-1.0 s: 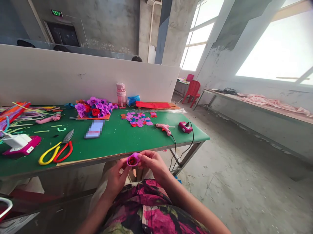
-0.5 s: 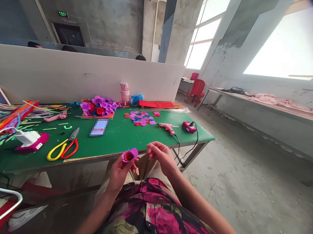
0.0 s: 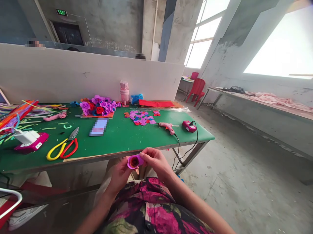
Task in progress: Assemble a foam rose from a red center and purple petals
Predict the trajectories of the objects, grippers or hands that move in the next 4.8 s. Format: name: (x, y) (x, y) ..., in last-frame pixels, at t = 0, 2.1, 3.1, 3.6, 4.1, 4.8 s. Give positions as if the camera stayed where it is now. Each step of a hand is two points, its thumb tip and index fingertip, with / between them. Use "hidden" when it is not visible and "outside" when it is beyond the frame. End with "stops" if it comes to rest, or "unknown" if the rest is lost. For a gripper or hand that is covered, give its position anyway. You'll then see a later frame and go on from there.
left hand: (136, 164)/(137, 162) (136, 168)/(139, 165) (135, 166)/(136, 173) (136, 166)/(137, 174) (132, 163)/(133, 162) (132, 162)/(133, 161)
right hand: (140, 152)/(142, 159) (141, 153)/(141, 165) (142, 157)/(140, 160) (140, 154)/(142, 159) (144, 152)/(143, 157) (142, 159)/(137, 158)

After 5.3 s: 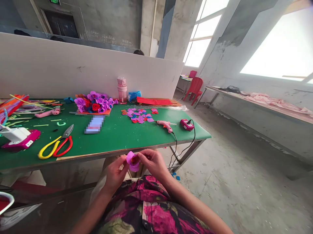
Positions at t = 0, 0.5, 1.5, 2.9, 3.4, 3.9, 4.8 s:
right hand: (137, 153)/(135, 160) (137, 154)/(137, 160) (137, 154)/(140, 159) (137, 160)/(138, 160) (138, 159)/(138, 160) (139, 158)/(140, 160) (135, 161)/(138, 161)

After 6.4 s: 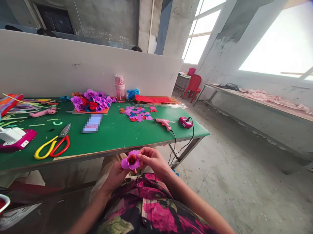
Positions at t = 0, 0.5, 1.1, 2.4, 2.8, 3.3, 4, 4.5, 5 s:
purple foam rose with red center: (132, 161) (132, 160) (132, 160) (130, 159) (133, 158) (130, 119) (128, 106) (125, 104) (125, 105)
left hand: (133, 165)/(135, 171) (131, 164)/(134, 162) (131, 164)/(133, 163) (132, 163)/(134, 171) (131, 162)/(133, 162) (127, 124)/(129, 125) (128, 109)/(128, 109) (127, 106)/(127, 107) (125, 107)/(124, 108)
right hand: (137, 154)/(139, 158) (135, 157)/(138, 159) (137, 160)/(137, 162) (138, 151)/(137, 158) (138, 149)/(140, 155) (136, 122)/(138, 127) (130, 107)/(130, 110) stops

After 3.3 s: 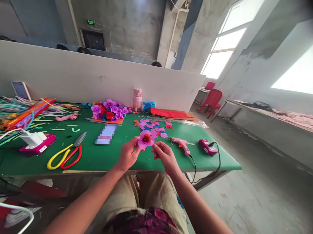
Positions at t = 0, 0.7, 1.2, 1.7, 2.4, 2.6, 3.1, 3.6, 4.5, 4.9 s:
purple foam rose with red center: (146, 139) (144, 119) (142, 117) (141, 119) (141, 120) (141, 120) (142, 124) stops
left hand: (143, 145)/(144, 145) (143, 123)/(143, 123) (143, 120)/(143, 121) (141, 121)/(139, 122) (141, 121)/(139, 123) (141, 121)/(139, 123) (142, 122)/(142, 122) (142, 122)/(142, 122) stops
right hand: (153, 144)/(153, 148) (146, 121)/(146, 124) (147, 120)/(146, 123) (146, 120)/(145, 123) (149, 118)/(146, 122) (147, 119)/(145, 123) (148, 120)/(146, 120) (146, 122)/(145, 123) stops

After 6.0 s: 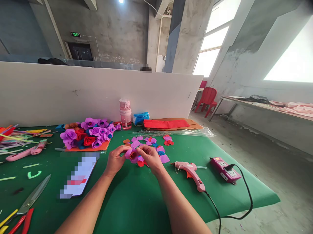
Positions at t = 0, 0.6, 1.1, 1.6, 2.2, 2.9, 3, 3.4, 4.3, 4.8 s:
purple foam rose with red center: (133, 154) (132, 152) (131, 152) (133, 154) (135, 156) (132, 153) (132, 153) (128, 150) (128, 149) (130, 152)
left hand: (131, 152)/(132, 152) (131, 151)/(131, 152) (131, 152)/(132, 151) (132, 153)/(133, 152) (132, 154)/(135, 154) (132, 151)/(132, 151) (132, 151)/(132, 151) (130, 150)/(129, 149) (127, 151)/(126, 152) (128, 150)/(128, 152)

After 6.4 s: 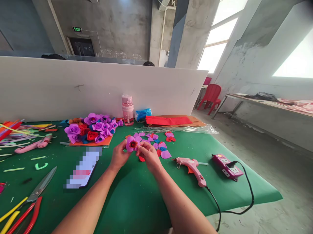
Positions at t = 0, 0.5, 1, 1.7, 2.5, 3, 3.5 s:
purple foam rose with red center: (133, 144) (132, 141) (135, 140) (134, 141) (129, 143) (126, 137) (121, 130)
left hand: (133, 147)/(132, 147) (131, 145)/(132, 147) (133, 144)/(135, 142) (131, 145)/(133, 146) (130, 146)/(132, 147) (127, 142)/(129, 146) (122, 139)/(125, 142)
right hand: (137, 145)/(138, 148) (140, 143)/(141, 147) (138, 145)/(138, 144) (139, 146)/(137, 146) (135, 145)/(134, 152) (159, 136)/(159, 141) (160, 135)/(161, 138)

